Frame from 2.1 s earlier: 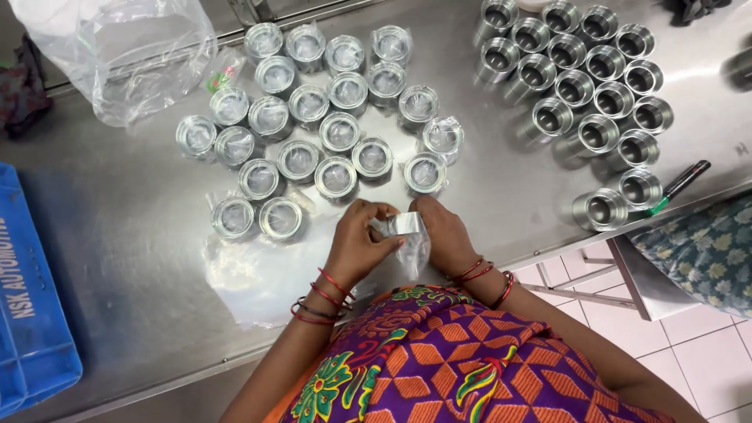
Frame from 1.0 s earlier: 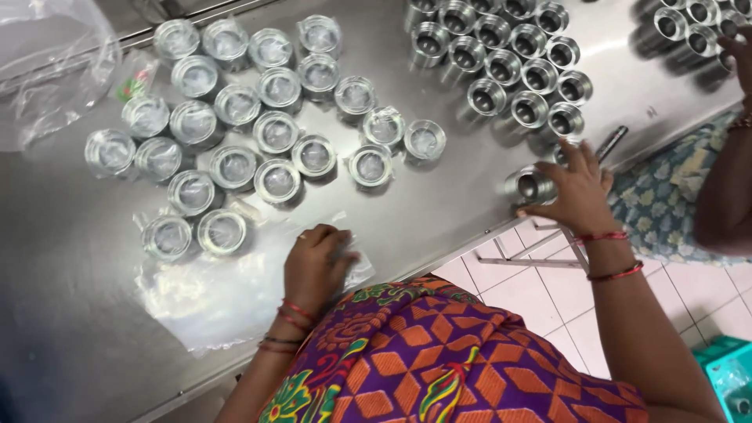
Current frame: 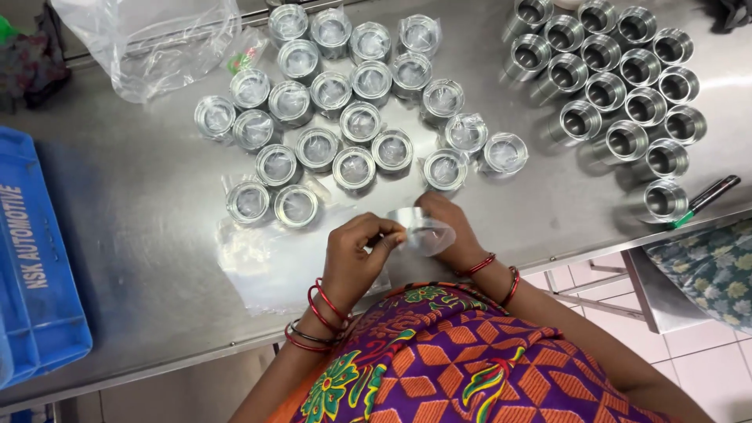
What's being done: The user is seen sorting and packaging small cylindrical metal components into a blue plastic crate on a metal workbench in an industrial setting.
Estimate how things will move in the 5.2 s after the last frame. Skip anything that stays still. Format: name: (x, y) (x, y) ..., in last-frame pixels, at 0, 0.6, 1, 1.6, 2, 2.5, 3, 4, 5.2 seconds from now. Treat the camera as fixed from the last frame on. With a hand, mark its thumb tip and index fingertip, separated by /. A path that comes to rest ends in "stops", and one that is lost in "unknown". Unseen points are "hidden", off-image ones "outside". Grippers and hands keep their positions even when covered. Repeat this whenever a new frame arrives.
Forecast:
metal ring: (408, 223) (419, 216) (398, 175) stops
metal ring: (578, 120) (578, 120) (578, 120) (567, 125) (482, 233) (400, 261) (406, 238) (448, 181) (448, 181)
metal ring: (664, 201) (664, 201) (664, 201) (664, 201) (664, 201) (664, 201) (664, 201) (664, 201) (450, 241)
small clear plastic bag: (428, 237) (417, 219) (397, 175) (401, 175) (401, 175) hidden hidden hidden hidden
small clear plastic bag: hidden hidden hidden (396, 260) (390, 242) (420, 239) (415, 246) (445, 181) (445, 181)
small clear plastic bag: hidden hidden hidden hidden hidden hidden hidden (361, 250) (392, 241)
left hand: (400, 237)/(398, 223) (390, 231)/(385, 206) (389, 261)/(391, 255) (403, 258)/(401, 248) (389, 240)/(387, 232) (396, 232)/(393, 230) (397, 241)/(395, 224) (361, 240)/(358, 237) (398, 241)/(395, 236)
right hand: (407, 235)/(413, 222) (419, 231)/(419, 212) (422, 205)/(410, 186) (541, 136)/(598, 103) (482, 244)/(481, 207) (405, 269)/(392, 215) (417, 258)/(411, 231) (505, 209)/(498, 184) (451, 258)/(448, 211)

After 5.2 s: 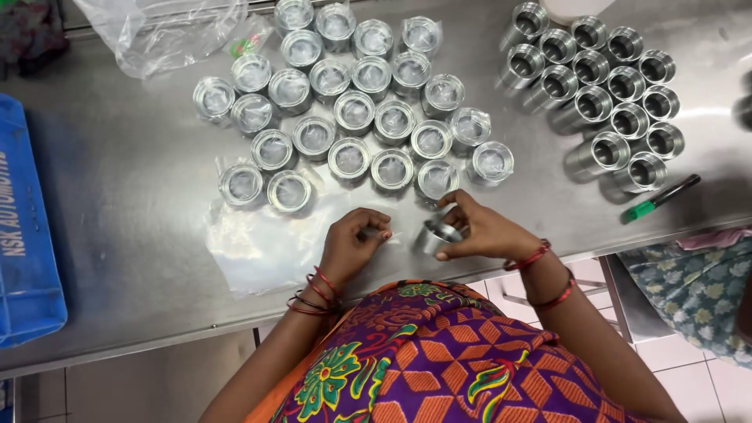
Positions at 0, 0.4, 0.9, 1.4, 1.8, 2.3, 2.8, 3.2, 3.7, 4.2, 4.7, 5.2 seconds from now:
blue plastic crate: (26, 229) (26, 229) (26, 229) (26, 229) outside (35, 205) (81, 186) stops
metal ring: (350, 157) (350, 157) (350, 157) (350, 157) (350, 157) (350, 157) (350, 157) (350, 157) (321, 165) (285, 175) (237, 187) (98, 197)
metal ring: (288, 190) (288, 190) (288, 190) (288, 190) (288, 190) (288, 190) (288, 190) (307, 184) (360, 154) (362, 161) (206, 199) (72, 207)
metal ring: (436, 180) (436, 180) (436, 180) (436, 180) (436, 180) hidden hidden hidden hidden hidden (259, 177) (114, 188)
metal ring: (438, 239) (412, 241) (386, 225) (392, 222) (397, 214) (428, 196) (444, 181) (445, 180) (447, 180) (444, 184) (285, 167) (136, 178)
small clear plastic bag: (382, 235) (394, 248) (396, 234) (389, 228) (392, 219) (417, 209) (434, 191) hidden hidden hidden hidden hidden
left hand: (388, 235)/(386, 230) (390, 239)/(385, 229) (378, 246)/(367, 216) (280, 220)/(260, 194) (12, 239)/outside (164, 238)/(135, 201) (281, 232)/(267, 198) (329, 193)/(281, 172) (382, 174)/(360, 133) (379, 186)/(360, 141) (240, 223)/(197, 168) (77, 172)/(91, 168)
right hand: (439, 254)/(438, 209) (401, 264)/(384, 208) (388, 232)/(391, 214) (392, 231)/(387, 211) (392, 224)/(390, 197) (418, 206)/(421, 186) (440, 219)/(448, 187) (431, 206)/(443, 153) (440, 205)/(445, 155) (439, 204)/(446, 156) (259, 218)/(247, 139) (84, 213)/(100, 160)

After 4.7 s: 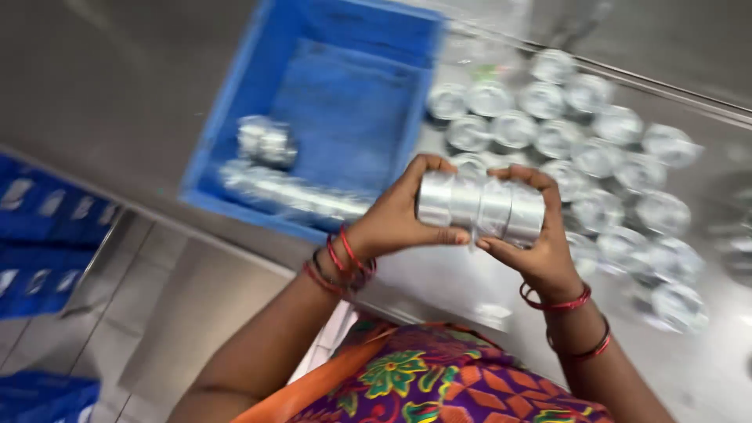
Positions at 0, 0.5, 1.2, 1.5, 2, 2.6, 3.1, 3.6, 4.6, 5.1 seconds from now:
metal ring: (512, 183) (512, 183) (512, 183) (512, 183) (512, 183) (512, 183) (512, 183) (512, 183) (590, 194) (570, 204)
metal ring: (468, 174) (468, 174) (468, 174) (468, 174) (472, 165) (440, 147) (366, 167) (379, 166) (374, 170) (374, 170)
metal ring: (465, 203) (318, 135) (300, 158) (300, 158) hidden hidden hidden hidden hidden hidden
metal ring: (597, 210) (597, 210) (597, 210) (597, 210) (597, 210) (597, 210) (597, 210) (597, 210) (597, 210) (584, 219)
metal ring: (429, 188) (429, 188) (429, 188) (429, 188) (429, 188) (417, 151) hidden hidden (354, 166) (354, 166)
metal ring: (436, 199) (297, 132) (279, 154) (279, 154) hidden hidden hidden hidden hidden hidden
metal ring: (567, 254) (567, 254) (567, 254) (567, 254) (567, 254) (567, 254) (567, 254) (569, 249) (621, 266) (611, 282)
metal ring: (495, 208) (335, 135) (319, 161) (319, 161) (319, 161) (319, 161) hidden hidden hidden hidden
metal ring: (525, 214) (357, 138) (340, 166) (340, 166) (340, 166) (340, 166) hidden hidden hidden hidden
left hand: (461, 238)/(450, 172) (314, 108)/(325, 110) (316, 106)/(318, 125) (326, 127)/(317, 137) (344, 187)/(359, 158) (374, 127)/(377, 151) (360, 167)/(384, 158) (396, 182)/(398, 134) (594, 220)/(603, 180) (580, 267)/(613, 234)
right hand: (480, 243)/(513, 175) (318, 147)/(349, 113) (321, 117)/(337, 126) (434, 166)/(432, 139) (442, 183)/(466, 135) (395, 167)/(414, 118) (400, 200)/(406, 152) (543, 256)/(586, 231) (616, 287)/(638, 245) (613, 299)/(627, 261)

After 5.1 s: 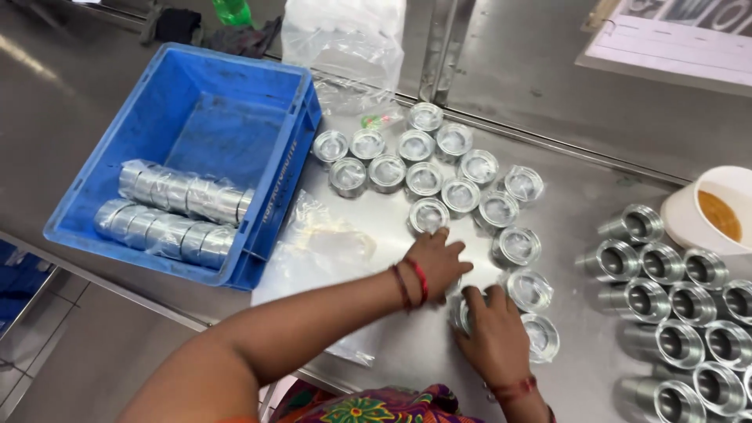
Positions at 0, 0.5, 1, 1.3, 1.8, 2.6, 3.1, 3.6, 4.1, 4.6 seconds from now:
metal ring: (518, 246) (518, 246) (518, 246) (518, 246) (518, 246) (518, 246) (442, 235) (345, 222) hidden hidden
metal ring: (429, 215) (429, 215) (429, 215) (429, 215) (429, 215) (471, 240) (497, 255) (317, 216) hidden hidden
metal ring: (405, 237) (373, 249) (193, 124) hidden hidden hidden hidden (154, 150) stops
metal ring: (431, 251) (400, 260) (217, 129) (215, 162) hidden hidden hidden (172, 154) stops
metal ring: (529, 290) (529, 290) (529, 290) (529, 290) hidden hidden hidden (365, 225) (217, 146) hidden
metal ring: hidden (397, 264) (201, 126) (197, 154) hidden hidden hidden (147, 144) hidden hidden
metal ring: (537, 338) (537, 338) (537, 338) (537, 338) (522, 287) (526, 287) (526, 318) (390, 229) (223, 141) (261, 175)
metal ring: (468, 313) (433, 278) (243, 137) (233, 147) (217, 164) (217, 164) (217, 164) (217, 164) hidden hidden
left hand: (439, 298)/(466, 264) (378, 270)/(382, 233) (207, 101)/(218, 109) (214, 128)/(218, 136) (221, 150)/(227, 138) (508, 254)/(529, 218) (508, 274)/(522, 265) (306, 246)/(319, 189) (207, 177)/(225, 123) (245, 174)/(240, 136)
right hand: (457, 328)/(465, 289) (395, 286)/(427, 247) (206, 117)/(215, 104) (191, 106)/(220, 120) (452, 270)/(481, 253) (516, 302)/(544, 271) (513, 328)/(541, 298) (328, 245)/(362, 192) (202, 159)/(212, 108) (290, 161)/(289, 139)

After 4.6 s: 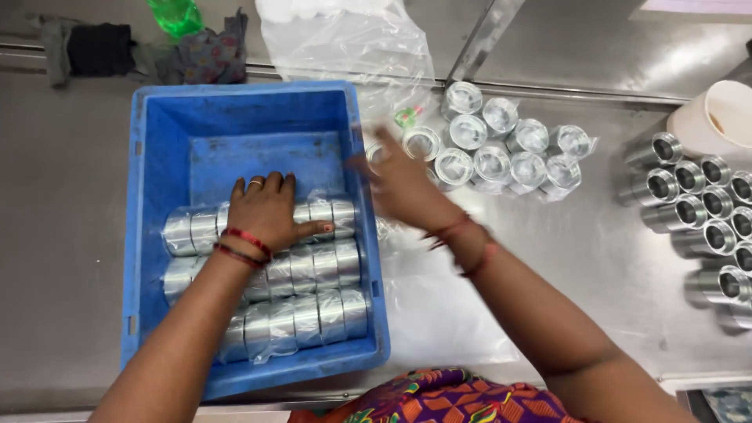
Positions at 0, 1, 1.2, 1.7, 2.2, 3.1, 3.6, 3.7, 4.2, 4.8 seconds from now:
metal ring: (572, 141) (572, 141) (572, 141) (572, 141) (572, 141) (572, 141) (572, 141) (565, 143) (518, 154) (436, 174)
metal ring: (421, 143) (437, 140) (424, 140) (376, 139) (233, 164) (206, 183) stops
metal ring: (454, 166) (458, 209) (464, 210) (408, 143) (254, 164) (233, 182) stops
metal ring: (491, 163) (491, 163) (491, 163) (491, 163) (491, 163) (491, 163) (498, 159) (518, 160) (538, 172) (377, 188)
metal ring: (528, 169) (528, 169) (528, 169) (528, 169) (528, 169) (528, 169) (528, 169) (528, 169) (486, 174) (408, 182)
metal ring: (563, 172) (563, 172) (563, 172) (563, 172) (563, 172) (561, 169) (599, 140) (578, 132) (565, 158) (471, 174)
metal ring: (378, 157) (427, 128) (425, 123) (345, 138) (214, 164) (182, 185) stops
metal ring: (431, 185) (463, 197) (473, 201) (436, 146) (276, 163) (258, 179) stops
left hand: (331, 225)/(292, 180) (429, 150)/(434, 107) (441, 148)/(450, 120) (376, 160)/(361, 116) (200, 131)/(214, 134) (458, 148)/(448, 112) (521, 185)/(513, 140) (537, 183)/(540, 138) (550, 195)/(556, 155) (412, 229)/(405, 154)
right hand: (374, 192)/(363, 168) (449, 212)/(467, 177) (463, 221)/(482, 178) (403, 180)/(419, 123) (256, 142)/(253, 137) (543, 185)/(580, 147) (583, 157)/(614, 124) (571, 152)/(594, 112) (561, 181)/(577, 141) (439, 219)/(450, 145)

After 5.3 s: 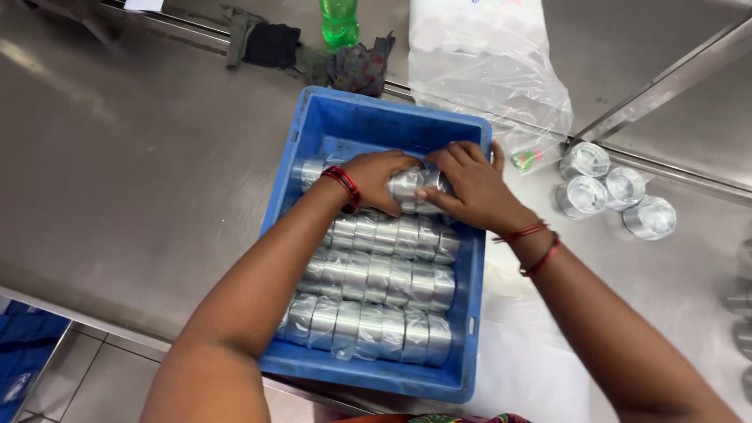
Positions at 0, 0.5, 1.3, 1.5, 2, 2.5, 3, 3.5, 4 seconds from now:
metal ring: (624, 186) (624, 186) (624, 186) (624, 186) (624, 186) (623, 182) (622, 178) (627, 204) (662, 256)
metal ring: (653, 217) (653, 217) (653, 217) (653, 217) (653, 217) (653, 217) (646, 228) (639, 238) (631, 250)
metal ring: (585, 195) (585, 195) (585, 195) (585, 195) (585, 195) (585, 195) (590, 194) (587, 209) (585, 225)
metal ring: (437, 186) (435, 197) (467, 177) (452, 190) (455, 206) stops
left hand: (398, 215)/(421, 164) (415, 216)/(414, 169) (442, 183)/(442, 180) (443, 176)/(439, 174) (446, 172)/(441, 175) (447, 155)/(445, 150) (611, 219)/(613, 163) (611, 172)/(617, 141) (600, 251)/(600, 211)
right hand: (420, 203)/(433, 159) (438, 228)/(436, 176) (468, 201)/(459, 152) (458, 210)/(439, 170) (464, 212)/(448, 166) (589, 192)/(625, 149) (616, 195)/(639, 157) (616, 219)/(643, 184) (640, 265)/(665, 235)

